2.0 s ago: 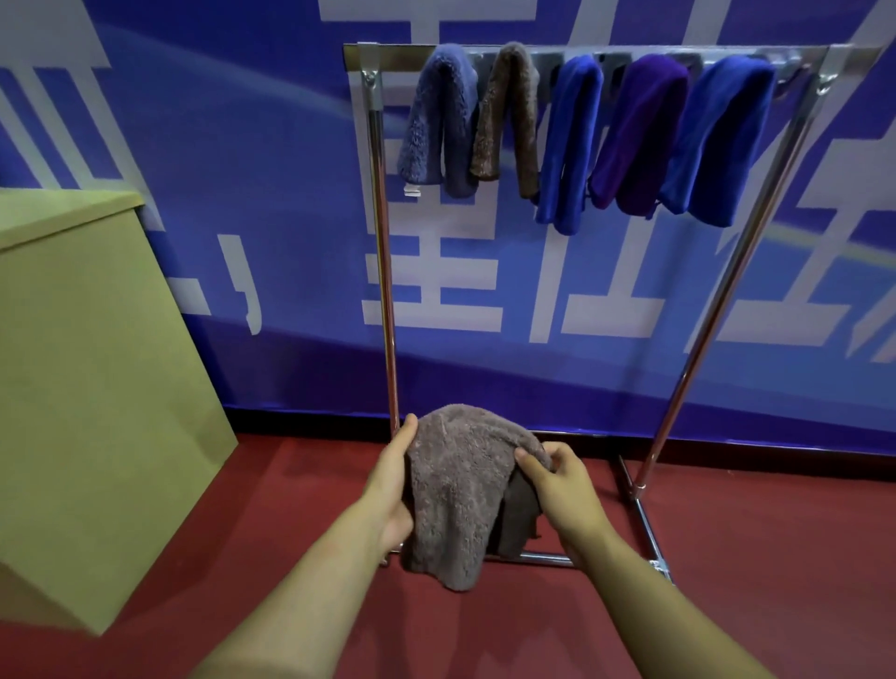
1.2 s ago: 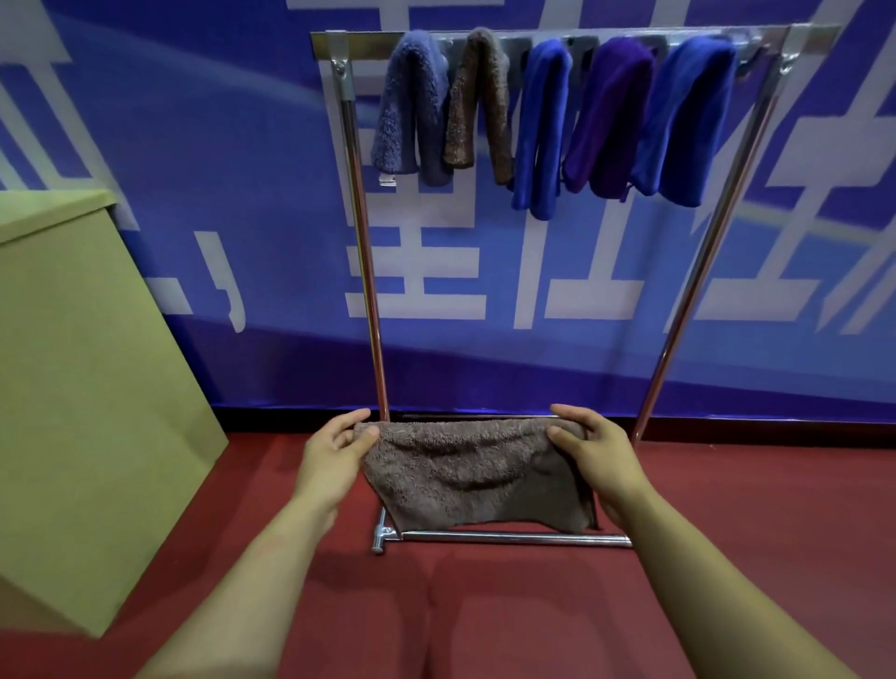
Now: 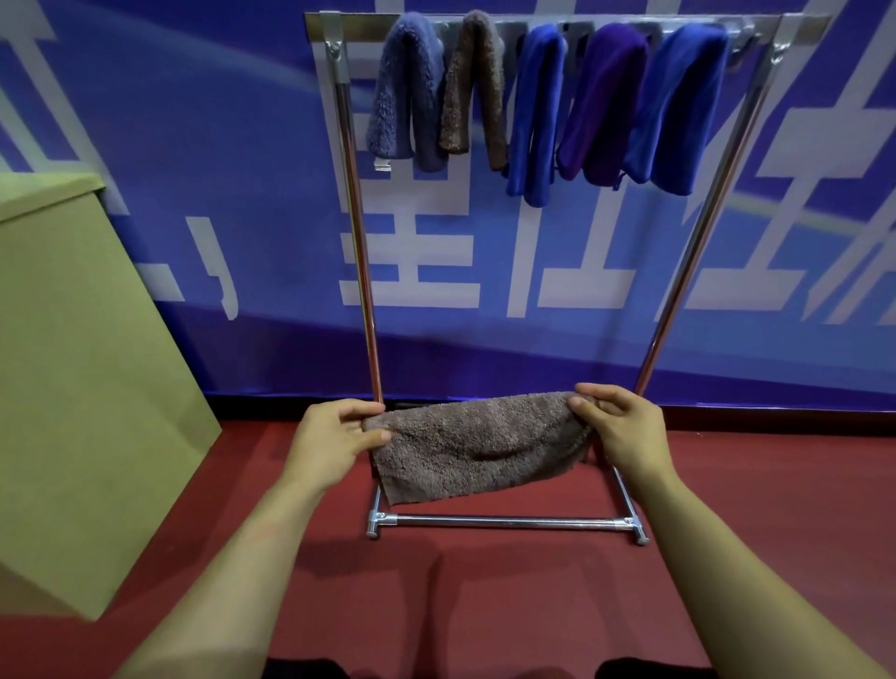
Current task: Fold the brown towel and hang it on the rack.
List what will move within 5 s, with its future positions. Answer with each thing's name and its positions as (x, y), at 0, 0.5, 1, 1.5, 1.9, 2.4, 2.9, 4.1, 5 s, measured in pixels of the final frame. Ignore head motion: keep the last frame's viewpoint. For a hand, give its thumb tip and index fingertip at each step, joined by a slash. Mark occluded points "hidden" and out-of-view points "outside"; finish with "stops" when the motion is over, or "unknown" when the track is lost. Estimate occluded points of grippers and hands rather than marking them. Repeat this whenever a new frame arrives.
gray-brown fluffy towel: (476, 445) (482, 450) (473, 441) (480, 438) (475, 446) (478, 426) (478, 406) (480, 418) (478, 436)
left hand: (388, 443)/(383, 411) (384, 434)/(385, 421) (375, 411)/(377, 422) (361, 368)/(364, 381) (366, 371)/(362, 391) (384, 414)/(379, 398) (370, 383)/(364, 371) (384, 405)/(364, 380) (388, 401)/(388, 424)
right hand: (572, 401)/(576, 390) (571, 406)/(577, 397) (566, 415)/(576, 419) (588, 373)/(596, 382) (567, 378)/(590, 376) (569, 405)/(569, 392) (588, 379)/(594, 371) (570, 399)/(585, 378) (565, 414)/(561, 425)

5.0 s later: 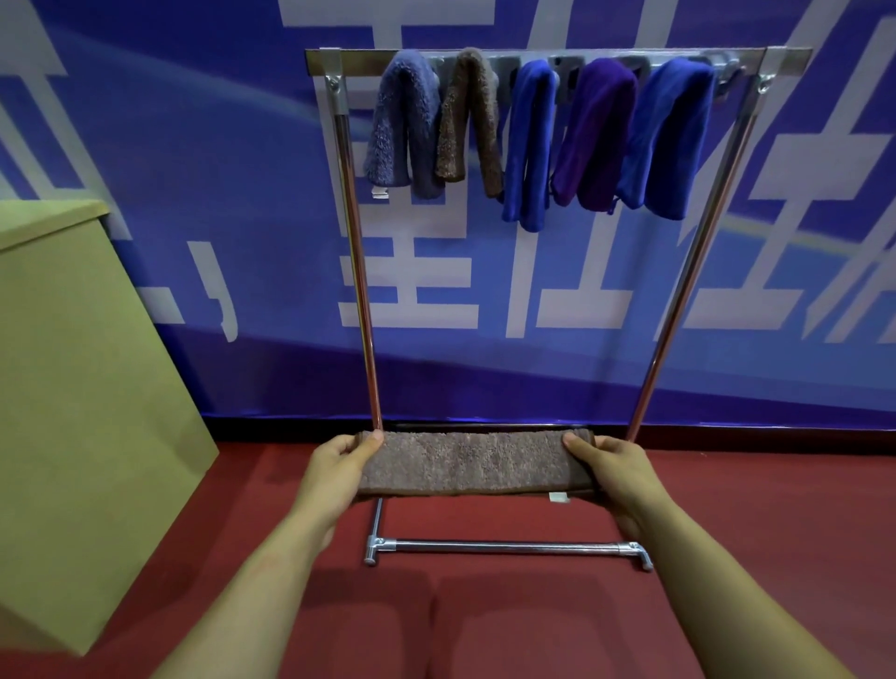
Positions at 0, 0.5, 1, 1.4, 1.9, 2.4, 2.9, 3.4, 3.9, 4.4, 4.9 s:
gray-brown fluffy towel: (476, 462) (484, 461) (483, 462) (481, 476) (481, 468) (475, 428) (477, 428) (455, 410) (484, 415) (623, 299) (831, 81)
left hand: (384, 427)/(384, 451) (431, 428)/(429, 446) (449, 428)/(447, 446) (482, 438)/(478, 448) (449, 417)/(479, 435) (440, 405)/(449, 417) (441, 411)/(446, 415) (439, 407)/(454, 404) (475, 419)/(495, 423) (588, 294)/(601, 306) (781, 76)/(783, 102)
right hand: (564, 439)/(561, 450) (536, 420)/(539, 436) (512, 424)/(519, 438) (483, 428)/(493, 445) (480, 428)/(489, 436) (518, 405)/(502, 413) (517, 410)/(509, 409) (477, 468)/(480, 437) (478, 425)/(478, 400) (651, 303)/(637, 300) (892, 82)/(849, 83)

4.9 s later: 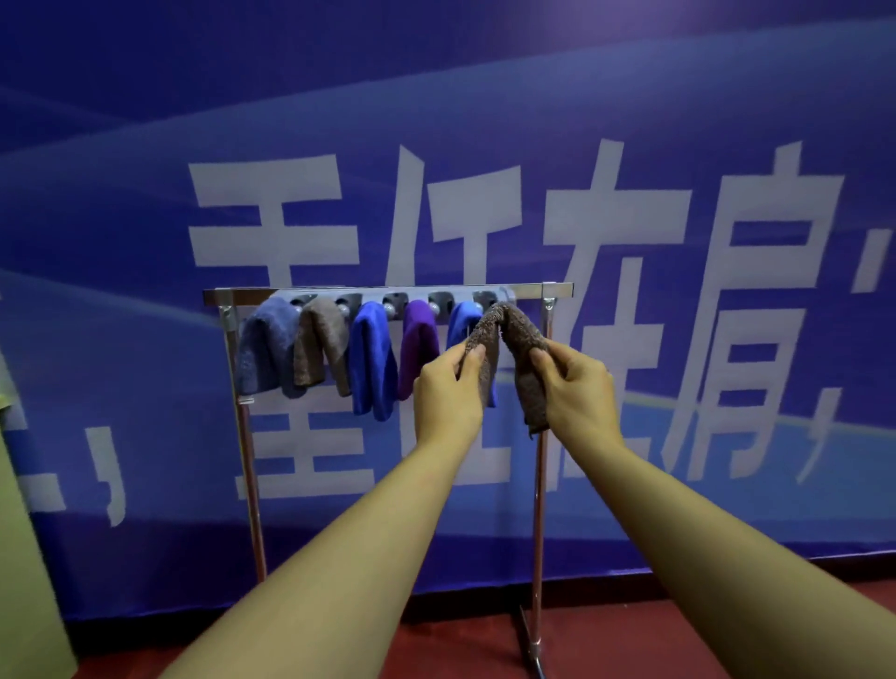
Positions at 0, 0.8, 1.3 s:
gray-brown fluffy towel: (510, 347) (514, 317) (514, 329)
left hand: (476, 346)/(488, 357) (485, 325)/(491, 324) (500, 343)/(503, 342)
right hand: (540, 350)/(525, 346) (535, 330)/(522, 324) (533, 339)/(530, 331)

